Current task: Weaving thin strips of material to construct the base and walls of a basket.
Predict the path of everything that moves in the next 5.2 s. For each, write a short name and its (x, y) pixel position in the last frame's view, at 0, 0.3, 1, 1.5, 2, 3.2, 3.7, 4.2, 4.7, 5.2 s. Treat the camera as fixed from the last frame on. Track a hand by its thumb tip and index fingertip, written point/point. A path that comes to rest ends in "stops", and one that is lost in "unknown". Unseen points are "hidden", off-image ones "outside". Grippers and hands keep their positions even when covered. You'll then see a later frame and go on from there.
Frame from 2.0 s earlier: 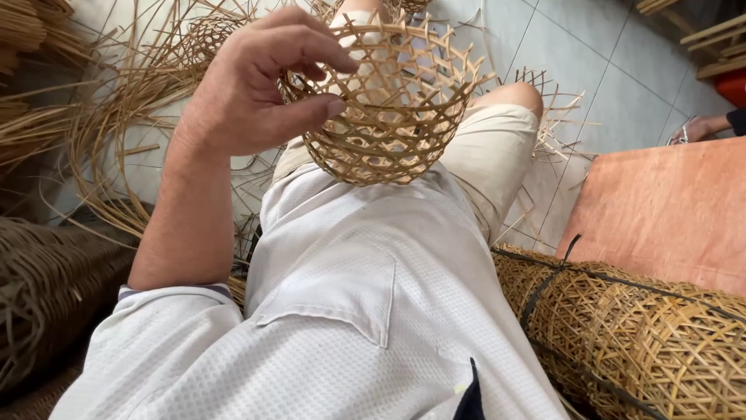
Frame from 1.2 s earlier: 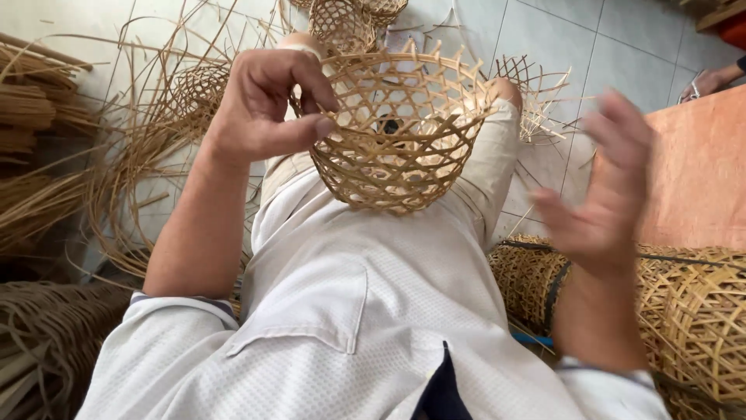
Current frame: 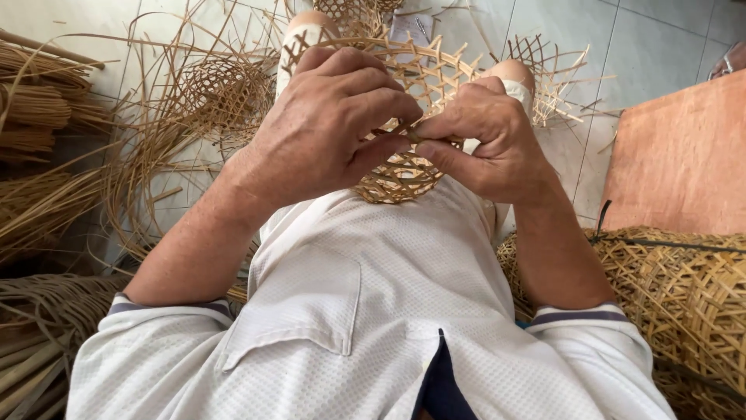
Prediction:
unfinished open-weave bamboo basket: (394, 121) (393, 123) (380, 123) (380, 120) (382, 120) (364, 110) (364, 111) (369, 110) stops
left hand: (419, 142)/(415, 119) (412, 150)/(421, 128) (397, 139)/(390, 136) (399, 144)/(393, 137) (382, 135)/(374, 104) (373, 135)/(380, 134) (380, 136)/(373, 142) (360, 138)/(356, 111) (371, 126)/(377, 112) (364, 146)/(364, 124)
right hand: (413, 149)/(410, 142) (415, 154)/(399, 144) (399, 151)/(405, 148) (403, 150)/(410, 146) (433, 126)/(435, 119) (380, 141)/(397, 131) (378, 145)/(398, 139) (399, 130)/(407, 110) (382, 134)/(382, 128) (360, 146)/(370, 138)

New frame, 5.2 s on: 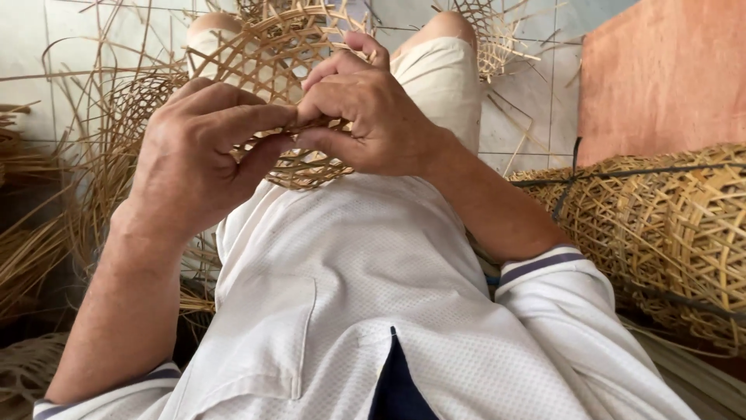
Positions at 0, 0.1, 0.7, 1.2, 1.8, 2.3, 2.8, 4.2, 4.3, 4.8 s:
unfinished open-weave bamboo basket: (298, 96) (302, 99) (299, 98) (299, 88) (295, 98) (291, 93) (301, 86) (321, 83) (320, 83) (315, 81)
left hand: (300, 139)/(294, 115) (307, 136)/(309, 115) (319, 136)/(319, 131) (302, 130)/(299, 85) (323, 131)/(313, 109) (306, 124)/(303, 124) (322, 123)/(315, 106) (333, 114)/(336, 80) (332, 116)/(336, 84) (319, 107)/(313, 104)
right hand: (296, 140)/(307, 129) (306, 146)/(317, 126) (321, 141)/(333, 123) (336, 113)/(331, 64) (317, 127)/(331, 123) (315, 134)/(337, 122) (323, 122)/(338, 104) (330, 105)/(329, 98) (330, 108)/(338, 105) (326, 120)/(330, 84)

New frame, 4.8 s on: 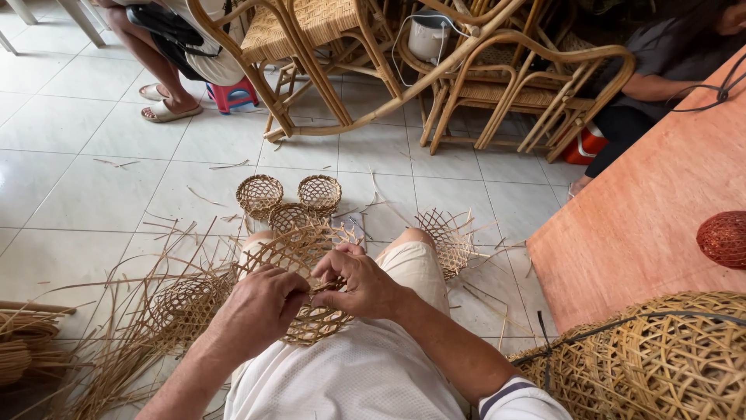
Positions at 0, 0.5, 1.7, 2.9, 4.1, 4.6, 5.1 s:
unfinished open-weave bamboo basket: (305, 282) (305, 283) (299, 286) (301, 285) (293, 288) (297, 238) (282, 259)
left hand: (308, 298)/(304, 297) (308, 300)/(307, 299) (287, 319)/(286, 299) (285, 319)/(285, 299) (289, 314)/(290, 303) (298, 257)/(298, 245) (284, 273)/(270, 258)
right hand: (311, 304)/(314, 283) (312, 309)/(322, 298) (310, 311)/(321, 299) (311, 310)/(320, 299) (308, 308)/(311, 289) (311, 257)/(319, 246) (307, 260)/(315, 255)

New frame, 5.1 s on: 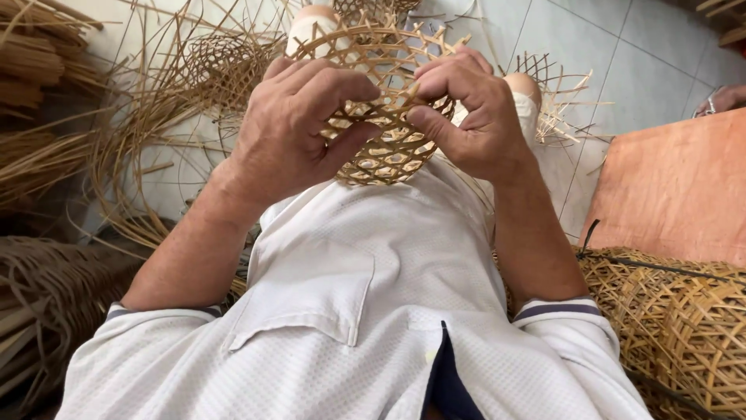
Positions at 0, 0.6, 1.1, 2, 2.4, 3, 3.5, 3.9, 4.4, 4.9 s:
unfinished open-weave bamboo basket: (378, 103) (351, 144) (354, 154) (355, 158) stops
left hand: (382, 123)/(368, 95) (362, 160)/(372, 139) (363, 168)/(363, 150) (366, 166)/(349, 149) (359, 171)/(339, 176) (346, 167)/(350, 126) (357, 168)/(362, 150) (362, 177)/(366, 157) (367, 171)/(373, 154) (369, 183)/(377, 162)
right hand: (407, 114)/(418, 109) (369, 155)/(367, 138) (363, 167)/(372, 162) (364, 172)/(372, 163) (360, 174)/(370, 170) (383, 165)/(399, 148) (368, 171)/(368, 157) (363, 172)/(372, 166) (366, 177)/(382, 138) (372, 182)/(364, 176)

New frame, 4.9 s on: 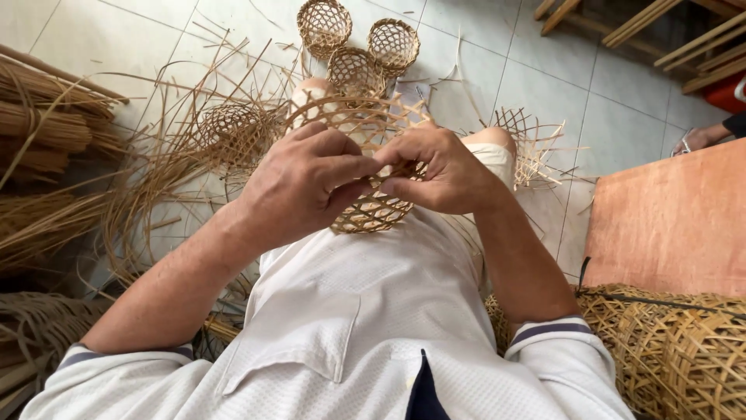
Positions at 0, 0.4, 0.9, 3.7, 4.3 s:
unfinished open-weave bamboo basket: (359, 163) (358, 164) (354, 164) (438, 120) (438, 120)
left hand: (374, 186)/(383, 166) (364, 181)/(370, 164) (358, 187)/(352, 183) unknown
right hand: (377, 185)/(370, 179) (369, 183)/(381, 178) (360, 192)/(376, 184) (409, 169)/(420, 123) (430, 218)/(439, 167)

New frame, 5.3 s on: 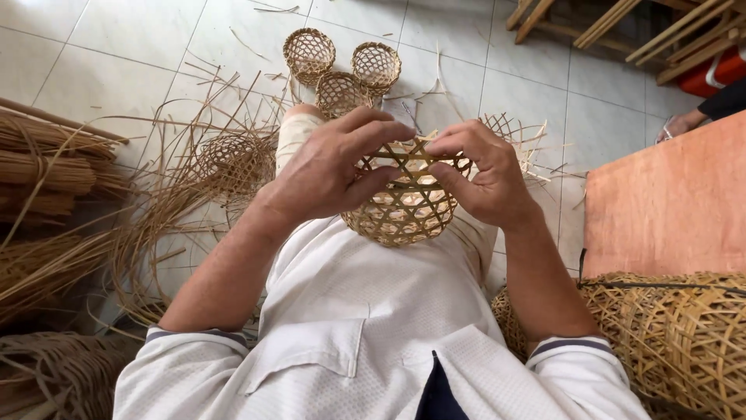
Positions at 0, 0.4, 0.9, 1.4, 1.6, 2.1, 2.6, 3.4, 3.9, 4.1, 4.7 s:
unfinished open-weave bamboo basket: (399, 187) (399, 186) (394, 189) (396, 188) (396, 187) (388, 184) stops
left hand: (403, 170)/(415, 134) (414, 178)/(424, 148) (405, 186)/(402, 174) (401, 193)/(399, 189) (400, 190)/(395, 172) (396, 185)/(396, 165) (397, 182)/(399, 163) (396, 188)/(402, 153) (398, 181)/(393, 163) (395, 176)/(394, 162) (387, 180)/(408, 150)
right hand: (429, 166)/(427, 150) (422, 167)/(421, 158) (406, 179)/(410, 171) (403, 190)/(407, 179) (417, 187)/(423, 174) (410, 176)/(407, 165) (396, 175)/(403, 179) (396, 179)/(398, 176) (393, 177)/(396, 180) (394, 171)/(401, 181) (395, 171)/(404, 180)

